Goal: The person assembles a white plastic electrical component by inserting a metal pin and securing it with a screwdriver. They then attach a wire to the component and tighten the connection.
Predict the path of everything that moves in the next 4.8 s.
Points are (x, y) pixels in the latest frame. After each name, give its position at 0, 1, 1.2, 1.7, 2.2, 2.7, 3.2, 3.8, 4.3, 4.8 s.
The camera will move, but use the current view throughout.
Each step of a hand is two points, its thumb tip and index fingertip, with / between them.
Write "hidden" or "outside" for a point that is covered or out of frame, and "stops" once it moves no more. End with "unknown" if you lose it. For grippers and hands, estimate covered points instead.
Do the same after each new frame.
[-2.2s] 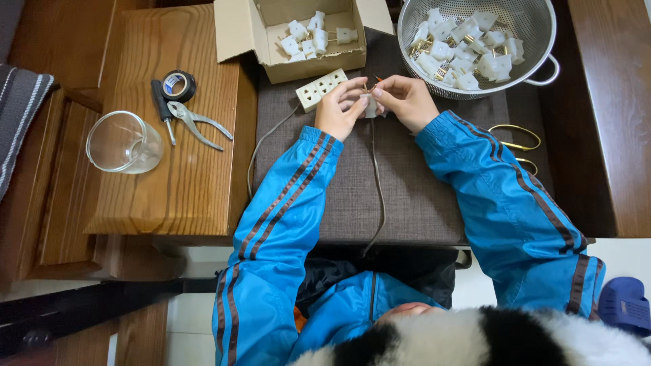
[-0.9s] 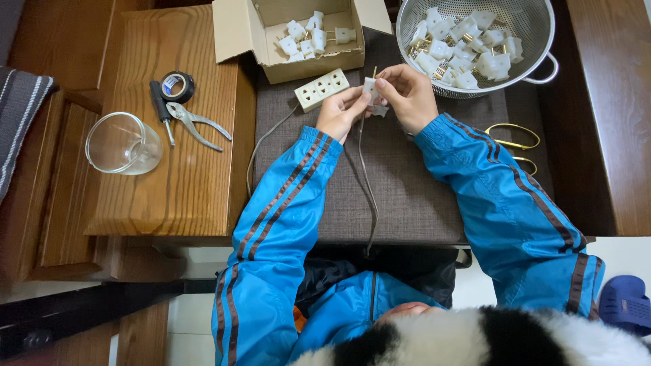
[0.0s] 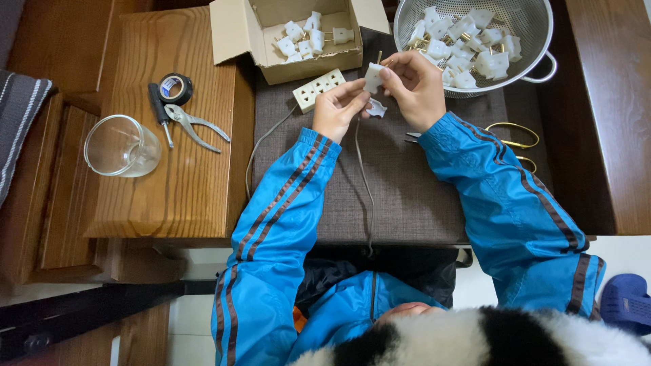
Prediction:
white plastic plug housing with brass pins: (373, 78) (379, 72) (377, 76) (369, 86) (370, 82) (369, 83) (368, 83) (370, 92) (369, 91) (374, 97)
right hand: (381, 70)/(386, 67) (388, 64)/(393, 60) (385, 68)/(389, 64) (374, 81)/(379, 76) (376, 80)/(382, 76) (379, 76)/(376, 77) (378, 78)/(380, 80) (374, 82)/(383, 86) (383, 77)/(378, 85) (382, 82)/(380, 82)

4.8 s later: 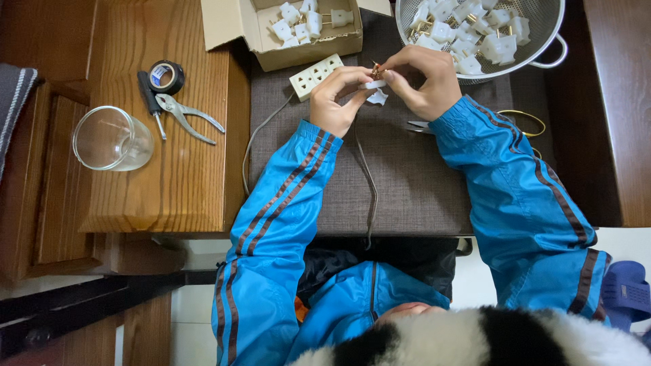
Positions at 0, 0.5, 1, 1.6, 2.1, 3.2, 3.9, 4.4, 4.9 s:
white plastic plug housing with brass pins: (374, 84) (373, 84) (371, 82) (366, 71) (370, 78) (354, 61) (366, 84) (368, 84) (371, 76)
left hand: (374, 88)/(371, 81) (374, 90)/(371, 81) (372, 90)/(367, 77) (370, 80)/(361, 51) (377, 89)/(374, 62) (353, 70)/(353, 53) (365, 79)/(376, 75) (367, 82)/(366, 76) (369, 82)/(366, 70)
right hand: (383, 69)/(381, 69) (383, 71)/(383, 72) (375, 81)/(379, 73) (371, 76)/(371, 67) (374, 70)/(381, 72) (355, 99)/(354, 106) (369, 80)/(363, 61) (368, 80)/(367, 66) (370, 77)/(373, 67)

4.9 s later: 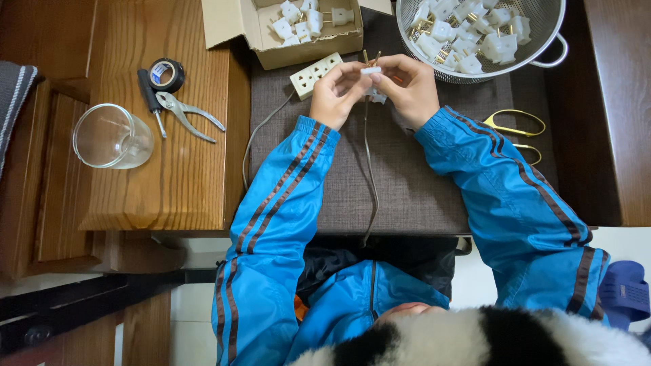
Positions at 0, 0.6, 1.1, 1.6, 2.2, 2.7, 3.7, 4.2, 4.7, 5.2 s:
right hand: (370, 76)/(374, 65) (381, 66)/(382, 61) (376, 81)/(375, 49) (371, 86)/(371, 65) (373, 82)/(375, 70) (368, 88)/(376, 75) (369, 87)/(374, 77) (371, 81)/(376, 72) (371, 82)/(377, 71) (380, 68)/(374, 71)

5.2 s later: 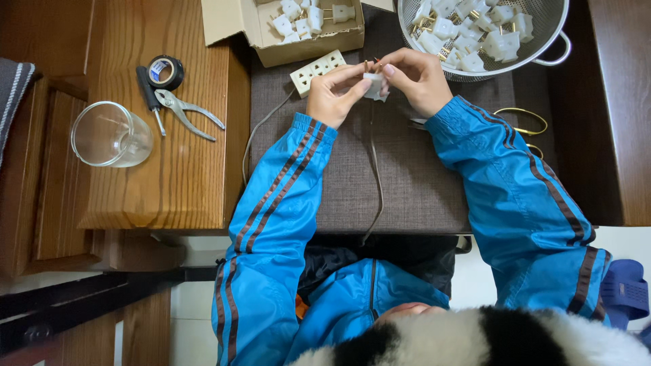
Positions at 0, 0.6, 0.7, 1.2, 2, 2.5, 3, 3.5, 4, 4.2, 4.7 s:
right hand: (381, 65)/(376, 68) (375, 73)/(379, 74) (376, 73)/(383, 76) (376, 73)/(383, 76) (377, 71)/(381, 74) (373, 79)/(372, 64) stops

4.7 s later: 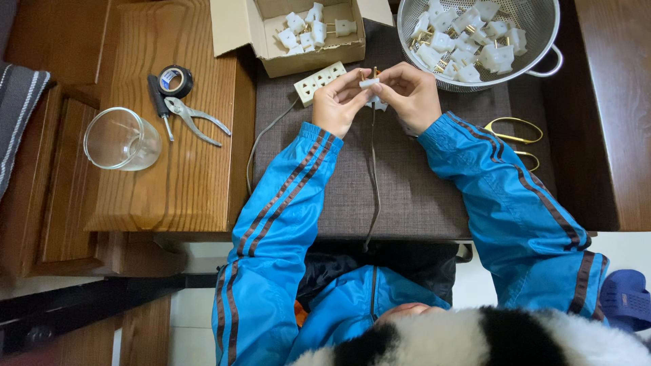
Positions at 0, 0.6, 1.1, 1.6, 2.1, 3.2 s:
left hand: (374, 91)/(369, 72) (373, 94)/(367, 75) (378, 97)/(372, 72) (367, 89)/(357, 65) (375, 97)/(366, 66) (367, 95)/(362, 69)

